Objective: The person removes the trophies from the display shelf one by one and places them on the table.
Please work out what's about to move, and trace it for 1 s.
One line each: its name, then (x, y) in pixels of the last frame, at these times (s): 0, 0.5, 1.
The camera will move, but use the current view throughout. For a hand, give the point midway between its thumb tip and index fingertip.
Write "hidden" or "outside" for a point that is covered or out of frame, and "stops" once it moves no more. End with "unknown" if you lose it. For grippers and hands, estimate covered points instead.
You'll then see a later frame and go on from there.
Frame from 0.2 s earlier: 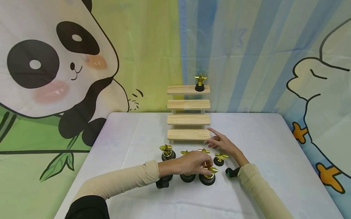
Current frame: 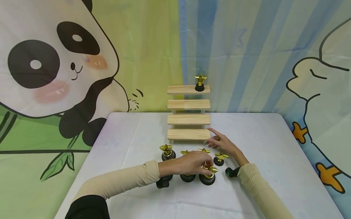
left hand: (210, 172) (207, 139) (192, 82)

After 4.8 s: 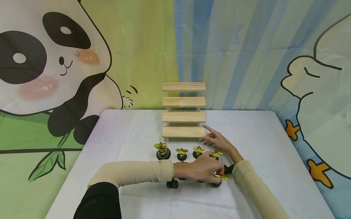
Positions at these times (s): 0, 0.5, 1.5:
left hand: (220, 179) (220, 180) (223, 170)

